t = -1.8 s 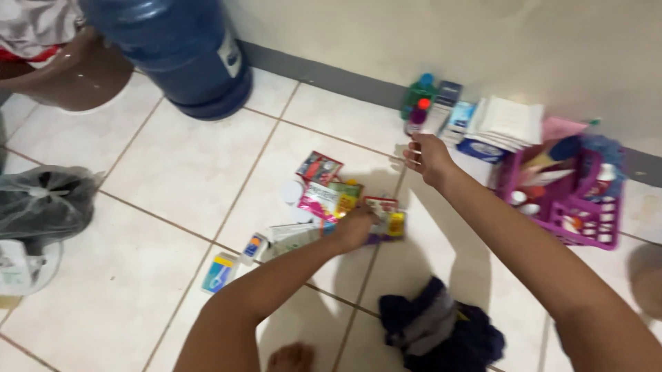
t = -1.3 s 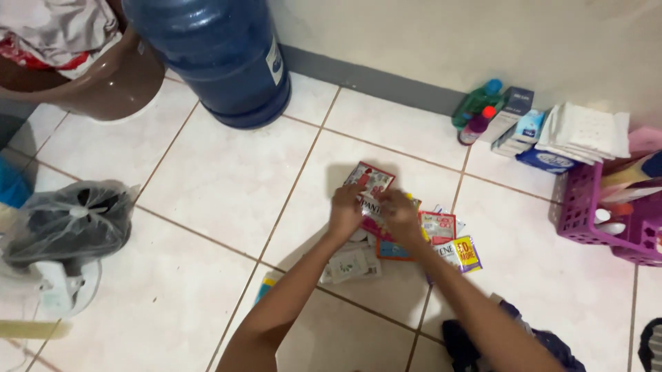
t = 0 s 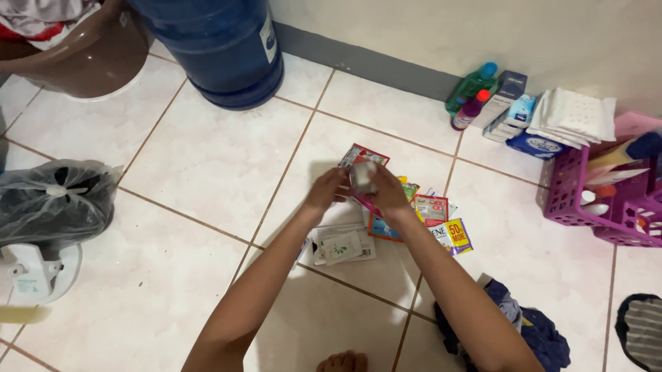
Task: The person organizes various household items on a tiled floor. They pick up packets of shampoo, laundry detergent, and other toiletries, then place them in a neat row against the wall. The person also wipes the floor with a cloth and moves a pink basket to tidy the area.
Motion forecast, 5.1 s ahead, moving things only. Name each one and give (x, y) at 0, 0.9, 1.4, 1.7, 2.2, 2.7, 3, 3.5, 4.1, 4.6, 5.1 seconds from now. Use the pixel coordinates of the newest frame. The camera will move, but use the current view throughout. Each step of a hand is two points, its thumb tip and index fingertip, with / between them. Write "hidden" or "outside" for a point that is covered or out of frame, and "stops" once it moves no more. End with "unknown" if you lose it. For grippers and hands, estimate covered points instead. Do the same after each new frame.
small white-lidded jar: (363, 177) (436, 144) (451, 150) (472, 137) (478, 127) stops
small white-lidded jar: (321, 194) (321, 194) (321, 194) (321, 194) (321, 194) (321, 194) (321, 194) (331, 189) (374, 156) (421, 156) (460, 162)
left hand: (342, 171)/(350, 177) (417, 137)/(443, 154) (439, 158)/(451, 175) (422, 158)/(430, 152) (403, 148)/(411, 145) (393, 150)/(399, 148) (380, 156)/(385, 152) (345, 199)/(339, 161) (385, 148)/(375, 139) (407, 139)/(419, 146) (415, 150)/(422, 145)
right hand: (372, 172)/(362, 166) (449, 145)/(440, 132) (451, 159)/(458, 141) (469, 139)/(477, 132) (467, 140)/(489, 120) (479, 136)/(494, 128) (484, 138)/(493, 133) (409, 151)/(411, 141) (373, 180)/(392, 148) (437, 161)/(431, 149) (461, 165)/(462, 155)

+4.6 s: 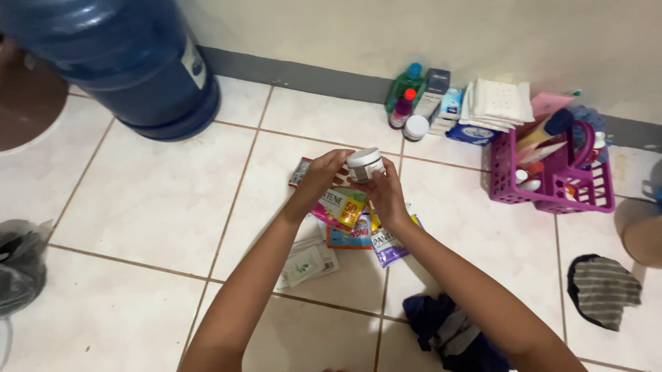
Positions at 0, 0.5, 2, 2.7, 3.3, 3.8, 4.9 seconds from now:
small white-lidded jar: (364, 165) (403, 166) (427, 119) (433, 117) stops
white Kojie-san soap box: (308, 261) (308, 261) (308, 261) (308, 261) (296, 235) (344, 176) (316, 128)
blue and yellow floss pick box: (216, 305) (216, 305) (216, 305) (216, 305) (234, 301) (298, 227) (295, 216)
small white and green sachet: (304, 267) (304, 267) (304, 267) hidden hidden hidden (407, 196)
left hand: (343, 154)/(357, 159) (356, 162)/(362, 156) (294, 157)/(300, 153) (270, 238)/(264, 220) (246, 277)/(225, 243) (301, 196)/(296, 192) (295, 131)/(297, 118)
right hand: (376, 171)/(370, 160) (401, 170)/(402, 160) (428, 131)/(436, 117) (294, 262)/(279, 232) (273, 212)/(272, 203) (349, 159)/(335, 166) (400, 180)/(401, 177)

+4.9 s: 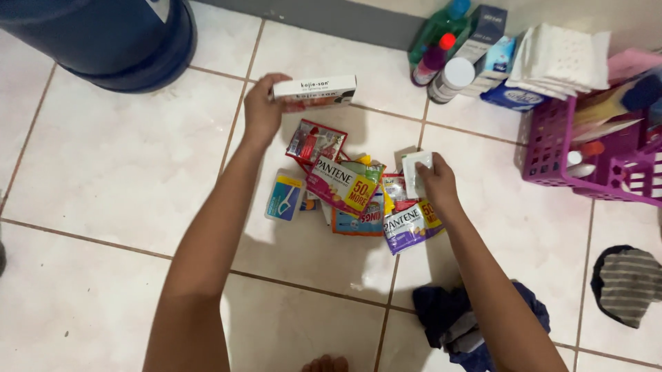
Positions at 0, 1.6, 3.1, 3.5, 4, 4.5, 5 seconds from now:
white Kojie-san soap box: (314, 92) (364, 40) (361, 27) stops
blue and yellow floss pick box: (284, 197) (284, 197) (312, 150) (358, 140) (390, 89) (395, 78) (396, 67)
left hand: (289, 98)/(291, 80) (317, 35)/(318, 27) (267, 176)/(259, 157) (344, 150)/(346, 149) (389, 91)/(383, 108) (392, 101)/(401, 73) (394, 90)/(402, 65)
right hand: (416, 162)/(415, 158) (348, 144)/(346, 129) (302, 174)/(319, 144) (351, 176)/(369, 123) (406, 180)/(412, 162) (402, 181)/(410, 166) (404, 175)/(412, 160)

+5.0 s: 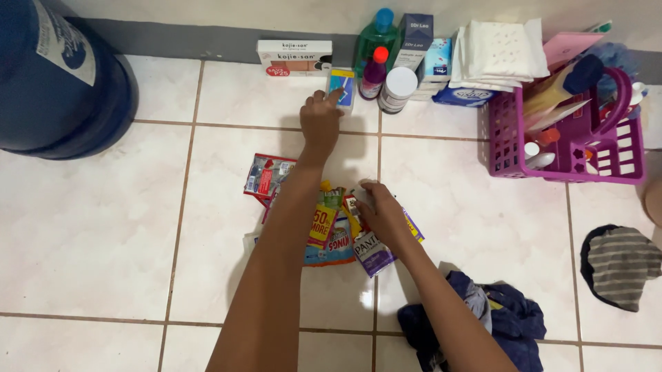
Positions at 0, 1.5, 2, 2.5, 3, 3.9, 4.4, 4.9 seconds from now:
small clear case with blue-orange label: (273, 236) (273, 236) (252, 241) (310, 180) (328, 106) (341, 70) (349, 51) (349, 51)
left hand: (339, 114)/(340, 90) (257, 197)/(254, 184) (233, 201)/(233, 189) (300, 195)/(292, 176) (324, 107)/(318, 91) (341, 52)/(336, 58) (327, 76)/(315, 55) (286, 166)/(290, 166)
right hand: (358, 202)/(365, 185) (268, 257)/(253, 241) (253, 260)/(240, 238) (297, 200)/(315, 175) (363, 193)/(368, 181) (370, 187)/(373, 179) (367, 191)/(370, 182) (332, 234)/(340, 211)

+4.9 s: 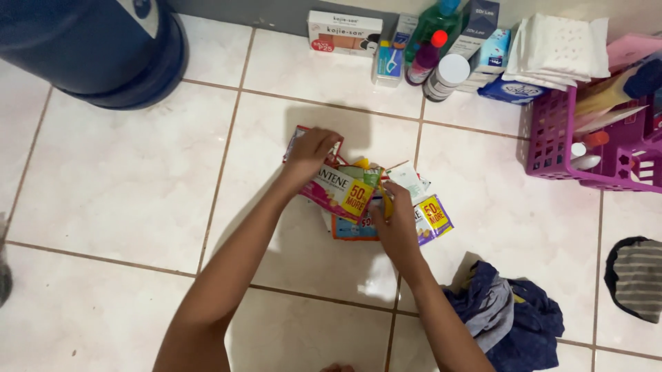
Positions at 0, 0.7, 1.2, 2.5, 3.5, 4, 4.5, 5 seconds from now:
orange and blue Wings detergent pouch: (356, 225) (349, 221) (412, 165) (334, 100) (267, 2) outside outside outside
yellow Surf sachet: (365, 165) (365, 165) (365, 165) (365, 165) (365, 165) (365, 165) (365, 165) (390, 195)
pink Pantene sachet: (338, 190) (340, 187) (358, 191) (360, 195) (329, 175) (322, 164) (325, 159) (325, 159)
left hand: (336, 136)/(338, 137) (323, 192)/(322, 180) (357, 201)/(354, 183) (298, 71)/(301, 61) (268, 10)/(265, 3) (284, 41)/(273, 30) (280, 39)/(261, 20) (335, 63)/(329, 39)
right hand: (373, 206)/(383, 185) (344, 222)/(358, 189) (430, 155)/(432, 147) (384, 189)/(387, 175) (317, 207)/(323, 160) (312, 186)/(321, 157) (332, 193)/(351, 167) (397, 199)/(400, 197)

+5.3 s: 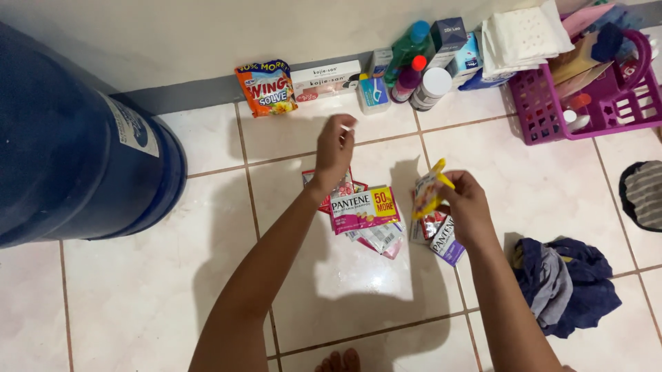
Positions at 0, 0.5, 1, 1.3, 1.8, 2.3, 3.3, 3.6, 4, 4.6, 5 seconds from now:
white Kojie-san soap box: (326, 81) (326, 81) (326, 81) (326, 81) (326, 81) (326, 81) (326, 81) (333, 74) (322, 80) (319, 74) (340, 60)
yellow Surf sachet: (430, 189) (357, 151) (277, 104) (308, 114) (364, 139) (286, 97) (263, 103) stops
left hand: (352, 132)/(352, 121) (367, 164)/(368, 143) (280, 126)/(275, 109) (326, 134)/(322, 120) (343, 152)/(346, 137) (275, 113)/(274, 110) (261, 100)/(238, 91) (328, 78)/(334, 57) (333, 75)/(332, 63) (323, 76)/(329, 59) (343, 59)/(352, 44)
right hand: (440, 184)/(440, 179) (380, 136)/(381, 124) (363, 182)/(359, 179) (346, 182)/(354, 154) (365, 166)/(364, 147) (366, 173)/(362, 168) (360, 191)/(357, 189) (362, 196)/(356, 190) stops

